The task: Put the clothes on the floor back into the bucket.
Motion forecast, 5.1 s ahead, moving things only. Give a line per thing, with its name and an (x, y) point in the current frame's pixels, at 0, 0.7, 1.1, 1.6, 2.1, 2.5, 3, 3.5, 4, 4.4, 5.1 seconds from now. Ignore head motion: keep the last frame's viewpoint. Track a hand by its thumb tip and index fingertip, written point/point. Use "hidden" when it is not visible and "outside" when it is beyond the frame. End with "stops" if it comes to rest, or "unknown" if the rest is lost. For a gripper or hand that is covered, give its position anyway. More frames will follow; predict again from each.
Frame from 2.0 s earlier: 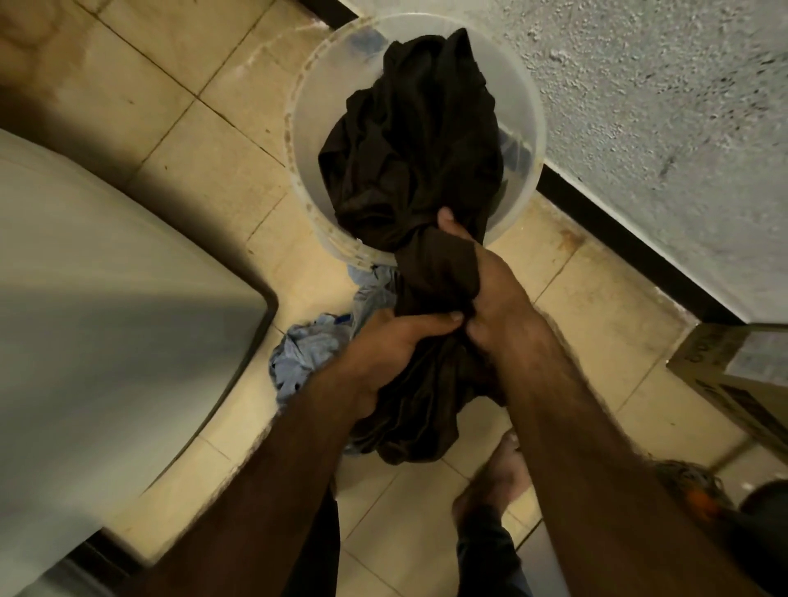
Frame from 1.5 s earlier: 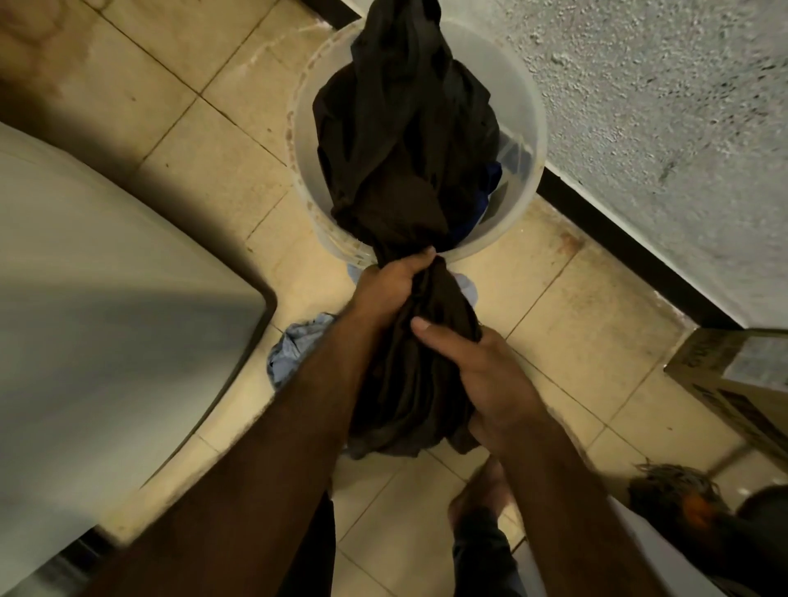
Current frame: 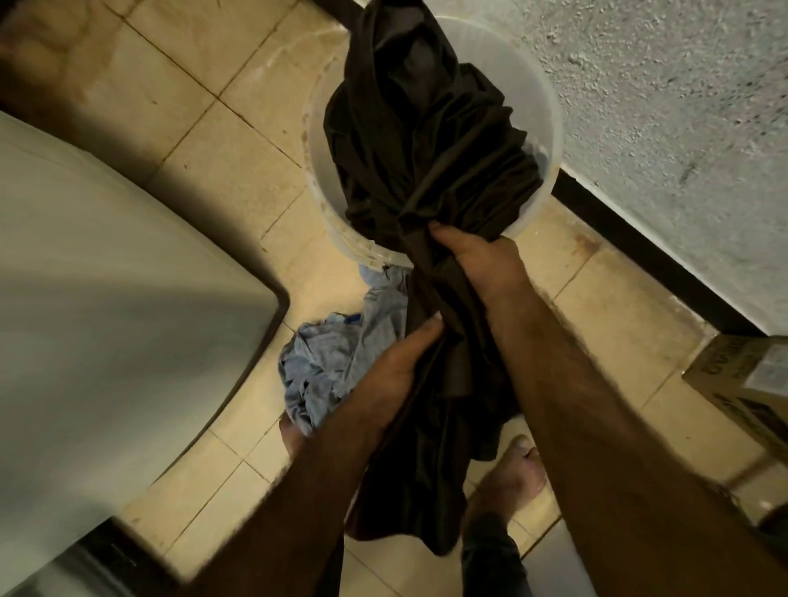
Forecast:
black garment: (428, 215) (424, 173) (415, 137) (417, 137) (419, 147) (428, 159) stops
grey cloth: (339, 357) (339, 357) (339, 357) (339, 357) (339, 357) (339, 357) (400, 328) (427, 355) (469, 363) (489, 350) (459, 311)
left hand: (446, 310)/(481, 303) (398, 234)/(393, 242) (369, 208)/(354, 206) (422, 206)/(414, 169) (419, 227)/(408, 219) (399, 335)/(386, 315) (404, 351)/(400, 361) (461, 395)/(481, 393) (476, 293)/(473, 301) (459, 285)/(479, 287) (456, 290)/(469, 289)
right hand: (426, 223)/(448, 234) (445, 268)/(459, 243) (432, 205)/(449, 160) (426, 222)/(439, 216) (428, 240)/(438, 238) (436, 230)/(444, 219) (427, 367)/(431, 349) (454, 328)/(465, 322) (488, 350)/(467, 341) (510, 311)/(516, 289) (458, 201)/(462, 213)

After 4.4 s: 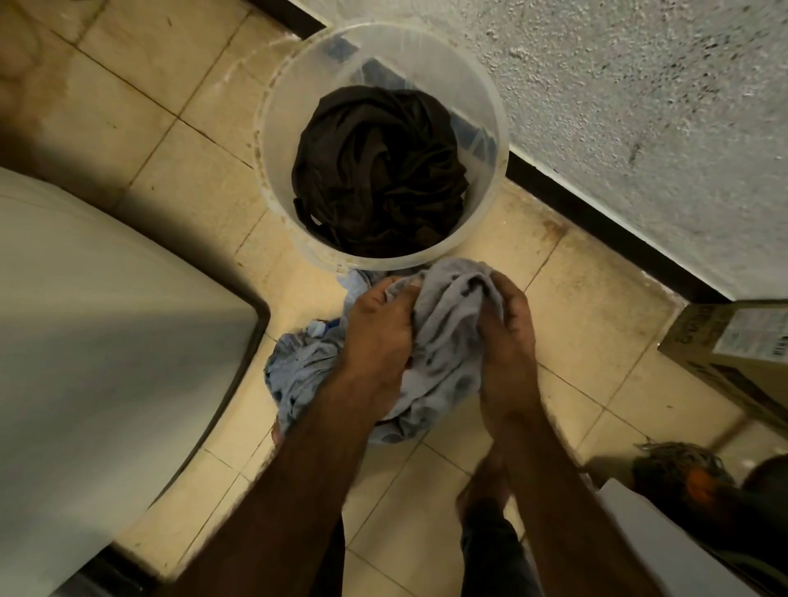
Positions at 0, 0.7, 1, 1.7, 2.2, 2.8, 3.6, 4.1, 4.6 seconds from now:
grey cloth: (425, 345) (405, 309) (397, 290) (396, 271) (398, 267) (400, 256) (387, 248) (381, 228) (384, 230)
left hand: (414, 283)/(435, 283) (412, 288)/(427, 286) (385, 225)/(396, 232) (417, 292)/(427, 287) (364, 221)/(381, 223) (405, 255)/(397, 245) (404, 297)/(414, 290) (374, 249)/(386, 257) (400, 320)/(417, 309)
right hand: (466, 304)/(471, 282) (404, 202)/(414, 213) (423, 248)/(400, 269) (393, 216)/(418, 238) (389, 299)/(384, 287) (423, 209)/(390, 233) (383, 225)/(389, 233) (402, 300)/(397, 289) (419, 214)/(413, 235)

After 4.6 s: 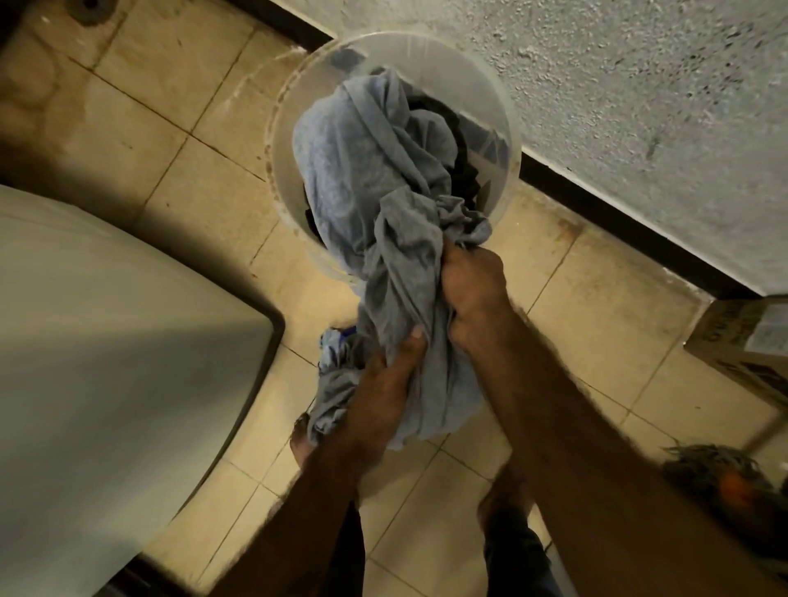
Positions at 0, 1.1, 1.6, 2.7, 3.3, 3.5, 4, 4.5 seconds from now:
grey cloth: (396, 240) (389, 214) (390, 213) (388, 223) (364, 221) (358, 214) (333, 191) (344, 171)
left hand: (417, 331)/(433, 319) (424, 311)/(425, 292) (385, 236)/(393, 240) (387, 280)/(410, 283) (377, 324)/(407, 321) (381, 312)/(409, 305) (368, 273)/(364, 296) (338, 248)/(305, 227)
right hand: (432, 223)/(427, 244) (407, 221)/(419, 218) (404, 329)/(408, 312) (429, 312)/(422, 303) (396, 260)/(402, 259) (397, 274)/(430, 271) (435, 216)/(484, 195) (401, 198)/(419, 165)

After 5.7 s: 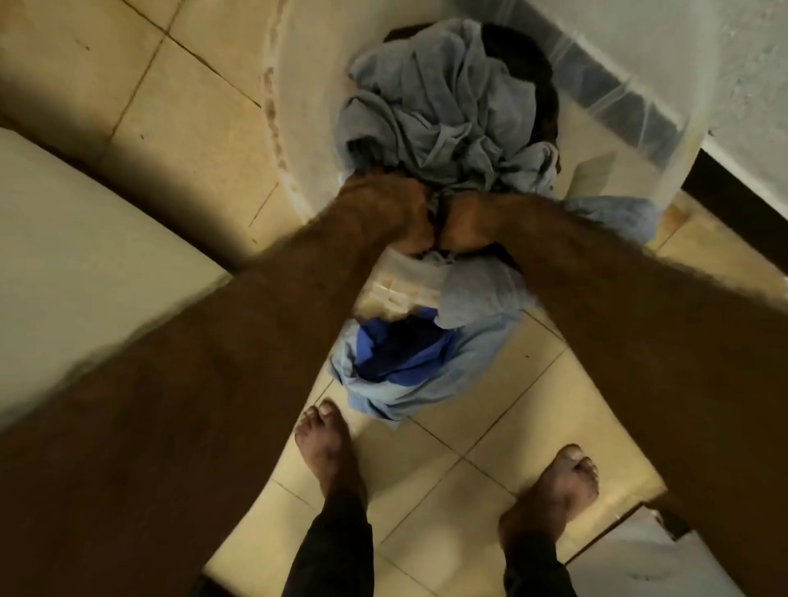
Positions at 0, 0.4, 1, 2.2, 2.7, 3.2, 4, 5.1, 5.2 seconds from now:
grey cloth: (443, 129) (450, 137) (435, 134) (440, 182) stops
light blue and navy shirt: (409, 359) (409, 359) (409, 359) hidden (420, 376) (504, 426) (505, 511) (489, 349) (490, 336)
right hand: (434, 249)/(439, 237) (478, 265)/(534, 213) (447, 121)/(451, 89) unknown

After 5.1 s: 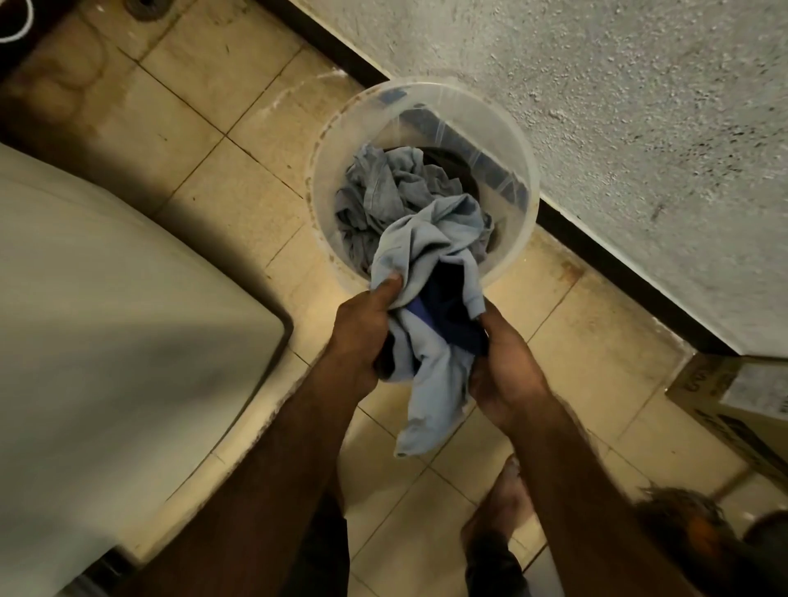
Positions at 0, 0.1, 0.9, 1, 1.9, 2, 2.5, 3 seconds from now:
light blue and navy shirt: (431, 308) (431, 300) (430, 239) (437, 253) (415, 193) (413, 191) (425, 189) (424, 195)
left hand: (401, 273)/(414, 287) (398, 276)/(410, 291) (415, 302)/(429, 311) (417, 323)/(429, 328) (392, 251)/(388, 228) (402, 270)/(402, 233) (424, 270)/(420, 217) (428, 271)/(421, 225)

